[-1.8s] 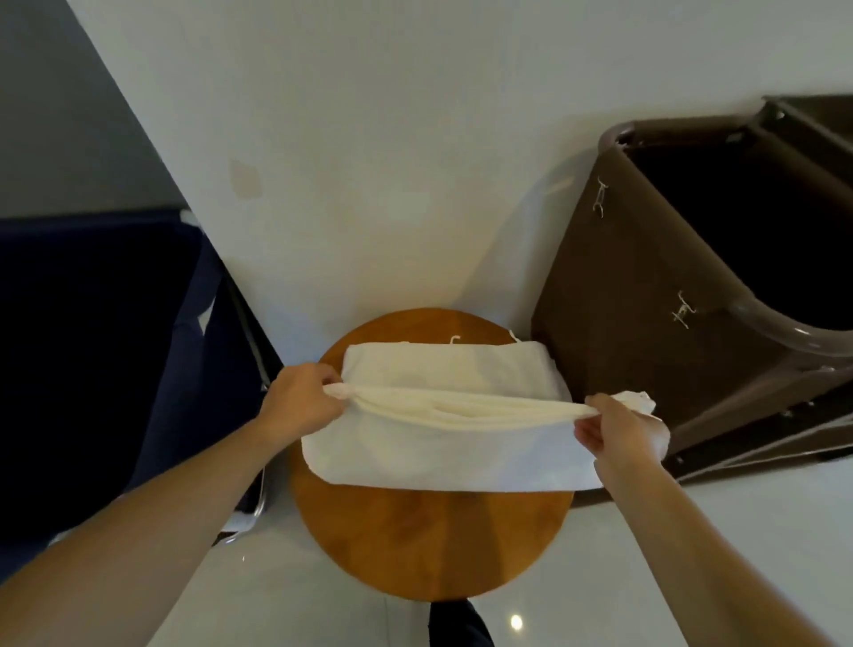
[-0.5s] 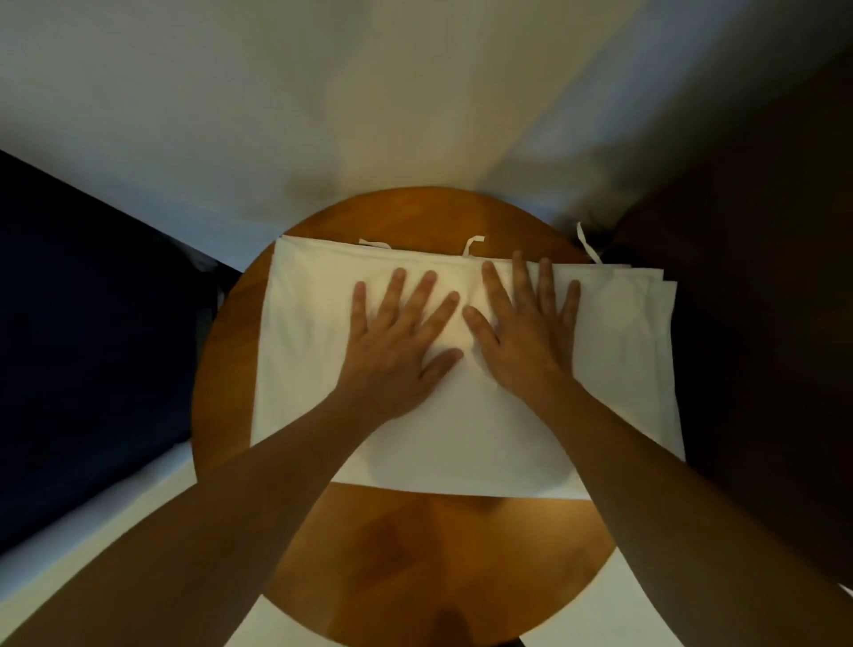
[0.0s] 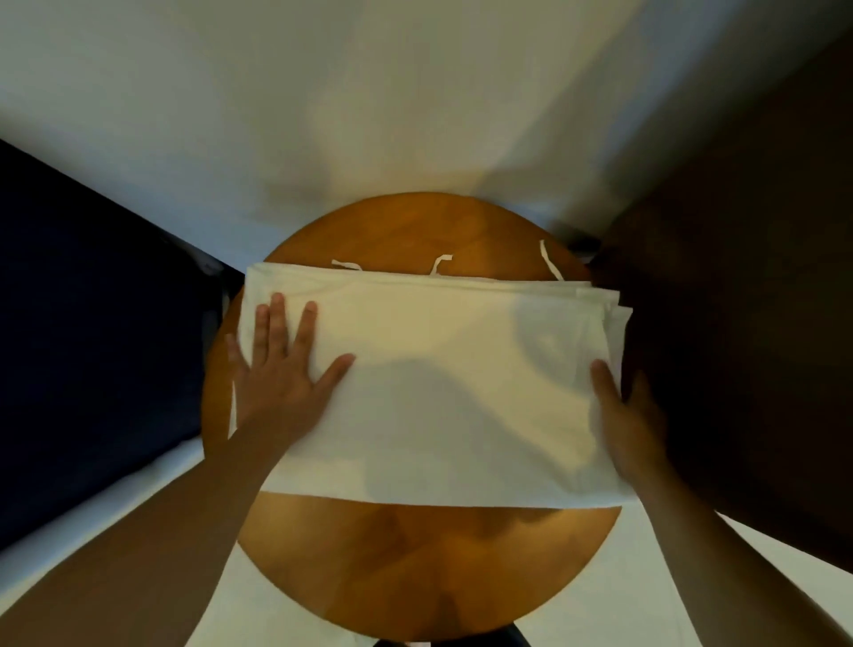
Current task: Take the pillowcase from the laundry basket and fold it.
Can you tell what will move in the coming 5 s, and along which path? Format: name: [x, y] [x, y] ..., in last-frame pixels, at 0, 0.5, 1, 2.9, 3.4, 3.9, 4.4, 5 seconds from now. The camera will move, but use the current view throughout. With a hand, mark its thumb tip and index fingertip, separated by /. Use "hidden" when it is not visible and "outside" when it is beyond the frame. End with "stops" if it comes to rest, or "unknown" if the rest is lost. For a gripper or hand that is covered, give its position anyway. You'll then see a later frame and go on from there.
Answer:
white pillowcase: [433, 390] [415, 416] [389, 437] hidden [297, 462] [271, 453] [294, 430] [332, 422]
left hand: [342, 354]/[304, 301] [385, 447]/[356, 380] [419, 449]/[404, 393] unknown
right hand: [595, 364]/[635, 359] [557, 387]/[565, 390] [477, 464]/[490, 429] unknown

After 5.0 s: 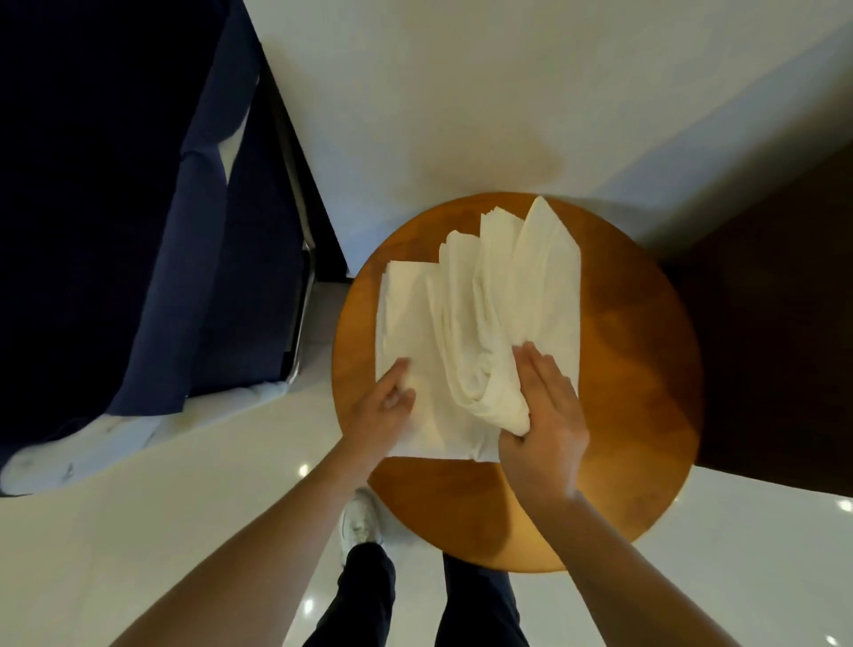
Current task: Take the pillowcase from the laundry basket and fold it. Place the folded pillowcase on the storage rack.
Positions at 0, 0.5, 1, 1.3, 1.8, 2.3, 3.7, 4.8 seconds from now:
white pillowcase: [477, 340] [406, 354] [460, 312] [505, 266] [545, 273] [645, 556] hidden outside
left hand: [416, 386]/[414, 359] [408, 349]/[416, 353] [464, 381]/[445, 333] [463, 378]/[439, 325] [468, 367]/[372, 337] [462, 459]/[431, 433] outside [851, 533]/[783, 476]
right hand: [491, 394]/[518, 356] [432, 462]/[432, 407] [466, 362]/[485, 322] [471, 320]/[496, 273] [509, 350]/[535, 342] [536, 450]/[537, 447] outside outside

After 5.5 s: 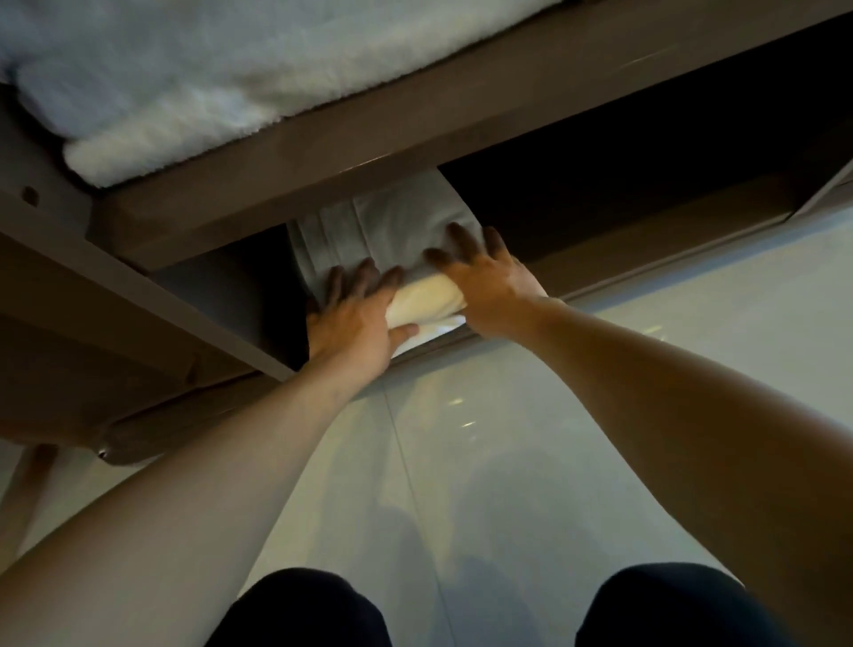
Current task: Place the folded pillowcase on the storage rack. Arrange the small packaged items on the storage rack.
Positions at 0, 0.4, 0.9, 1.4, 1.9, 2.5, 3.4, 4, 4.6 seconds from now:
left hand: [414, 321]/[398, 265] [408, 327]/[380, 255] [432, 380]/[346, 196] unknown
right hand: [463, 308]/[425, 242] [462, 328]/[445, 249] [640, 354]/[605, 126] unknown

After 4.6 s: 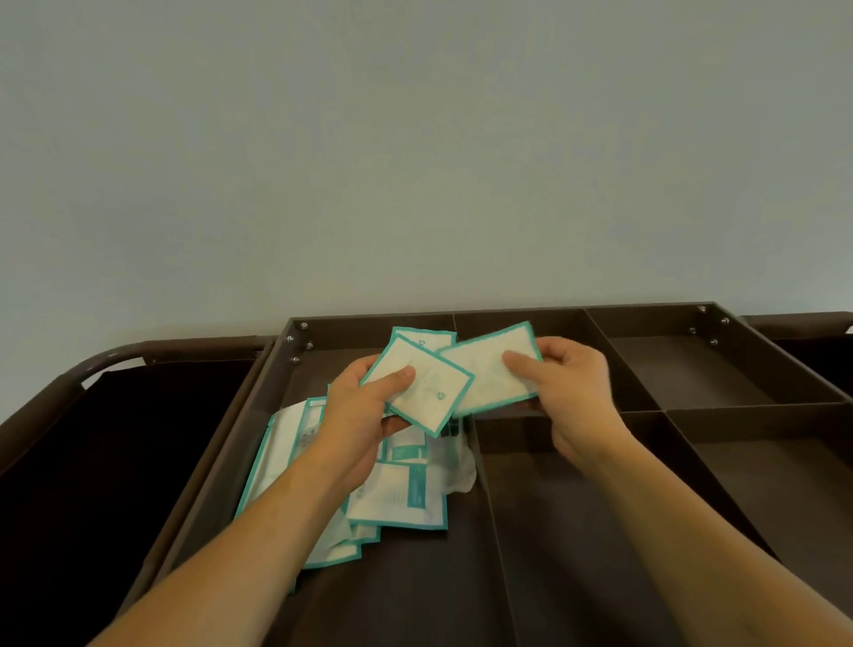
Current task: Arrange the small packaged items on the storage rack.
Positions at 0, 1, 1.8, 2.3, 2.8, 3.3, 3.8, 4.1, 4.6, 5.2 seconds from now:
small teal-edged white sachet: [490, 370] [417, 380] [495, 397] [480, 402] stops
small teal-edged white sachet: [418, 384] [395, 409] [426, 398] [435, 372] [469, 331] [518, 374] [505, 402] stops
small teal-edged white sachet: [424, 343] [391, 338] [427, 355] [420, 398] [414, 376] [431, 376] [472, 343] [477, 353] [546, 322] [526, 386]
small teal-edged white sachet: [397, 495] [397, 495] [397, 495] [397, 495] [397, 495] [397, 495] [397, 495] [397, 495] [397, 495] [412, 483]
left hand: [412, 369]/[399, 352] [400, 352]/[404, 354] [426, 381]/[414, 348] [415, 359]/[402, 345] [413, 362]/[413, 347] [433, 394]/[415, 341] [409, 351]/[435, 353] [423, 364]/[444, 360] [425, 384]/[426, 385] [403, 489]/[416, 444]
right hand: [508, 348]/[514, 340] [456, 385]/[453, 351] [502, 380]/[513, 350] [479, 370]/[458, 356] [496, 342]/[497, 336] [528, 383]/[543, 355] [484, 337]/[478, 339] [486, 340]/[488, 335] [572, 331]/[564, 320] [488, 361]/[499, 345]

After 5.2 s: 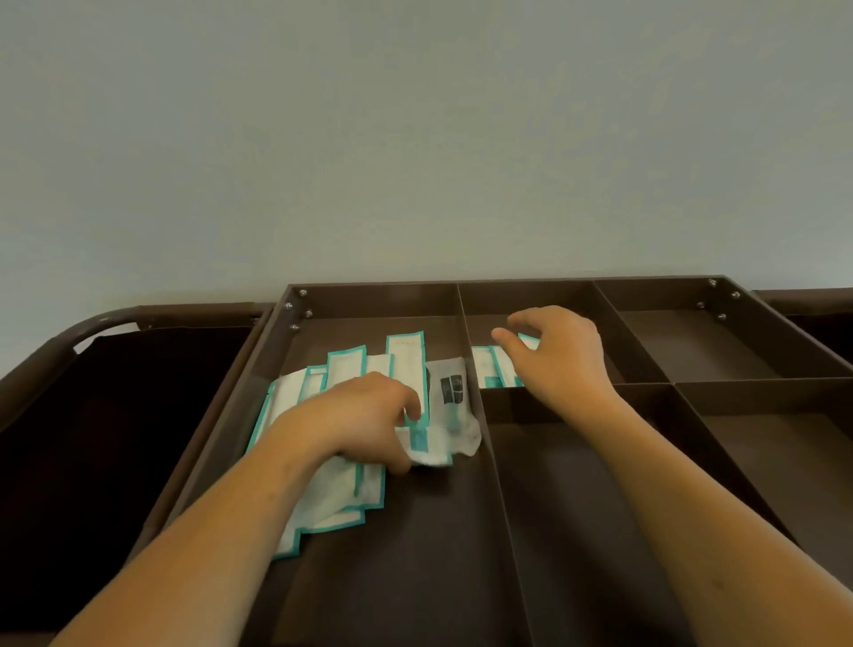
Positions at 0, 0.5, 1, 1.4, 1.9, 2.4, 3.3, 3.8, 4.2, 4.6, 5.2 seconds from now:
small teal-edged white sachet: [416, 451] [435, 344] [452, 342] [458, 337] [583, 348] [578, 356] stops
frosted toiletry packet with black label: [453, 404] [453, 404] [453, 404] [453, 404] [456, 372] [463, 303] [538, 453] [549, 480] [551, 509] [531, 516] [531, 514]
frosted toiletry packet with black label: [319, 407] [319, 407] [319, 407] [319, 407] [319, 407] [319, 407] [314, 462] [332, 456] [397, 416] [457, 418] [481, 405]
left hand: [406, 457]/[419, 413] [423, 327]/[427, 315] [435, 347]/[439, 324] [428, 335]/[420, 292] [472, 409]/[445, 367] [419, 302]/[429, 300] [353, 389]/[310, 372] [334, 388]/[327, 377] [387, 333]/[388, 327] [428, 334]/[431, 327] [446, 334]/[442, 314]
right hand: [495, 330]/[506, 314] [484, 301]/[458, 336] [456, 337]/[457, 315] [460, 331]/[464, 312] [568, 341]/[591, 322] [488, 294]/[465, 344] [521, 449]/[517, 410] [523, 427]/[548, 431] [509, 482]/[531, 472] [497, 475]/[525, 466] [477, 365]/[473, 369]

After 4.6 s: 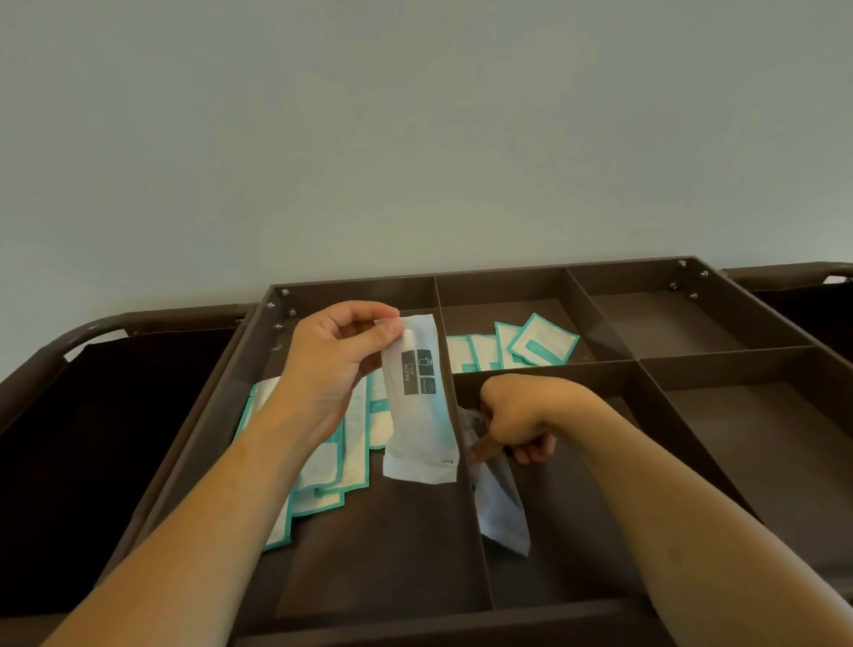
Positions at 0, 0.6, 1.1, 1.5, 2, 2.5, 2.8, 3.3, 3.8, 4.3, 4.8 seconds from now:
frosted toiletry packet with black label: [418, 398] [439, 384] [529, 419] [555, 475] stops
long teal-edged white packet: [378, 404] [378, 404] [378, 404] [385, 374] [393, 344] [454, 307] [470, 317] [474, 319] [780, 447] [760, 465] [737, 485]
left hand: [394, 322]/[397, 316] [410, 321]/[407, 303] [409, 349]/[397, 334] [424, 403]/[379, 385] [391, 371]/[381, 367] [445, 358]/[468, 350] [433, 320]/[458, 336] [456, 355]/[461, 344] [502, 384]/[506, 363] [415, 358]/[423, 350] [285, 420]/[267, 401]
right hand: [469, 454]/[497, 445] [439, 348]/[438, 353] [510, 376]/[521, 382] [528, 391]/[544, 401] [528, 365]/[534, 372] [455, 317]/[439, 310] [480, 312]/[480, 313] [482, 316]/[482, 316] [772, 427]/[778, 429] [631, 387]/[641, 376] [332, 397]/[347, 387]

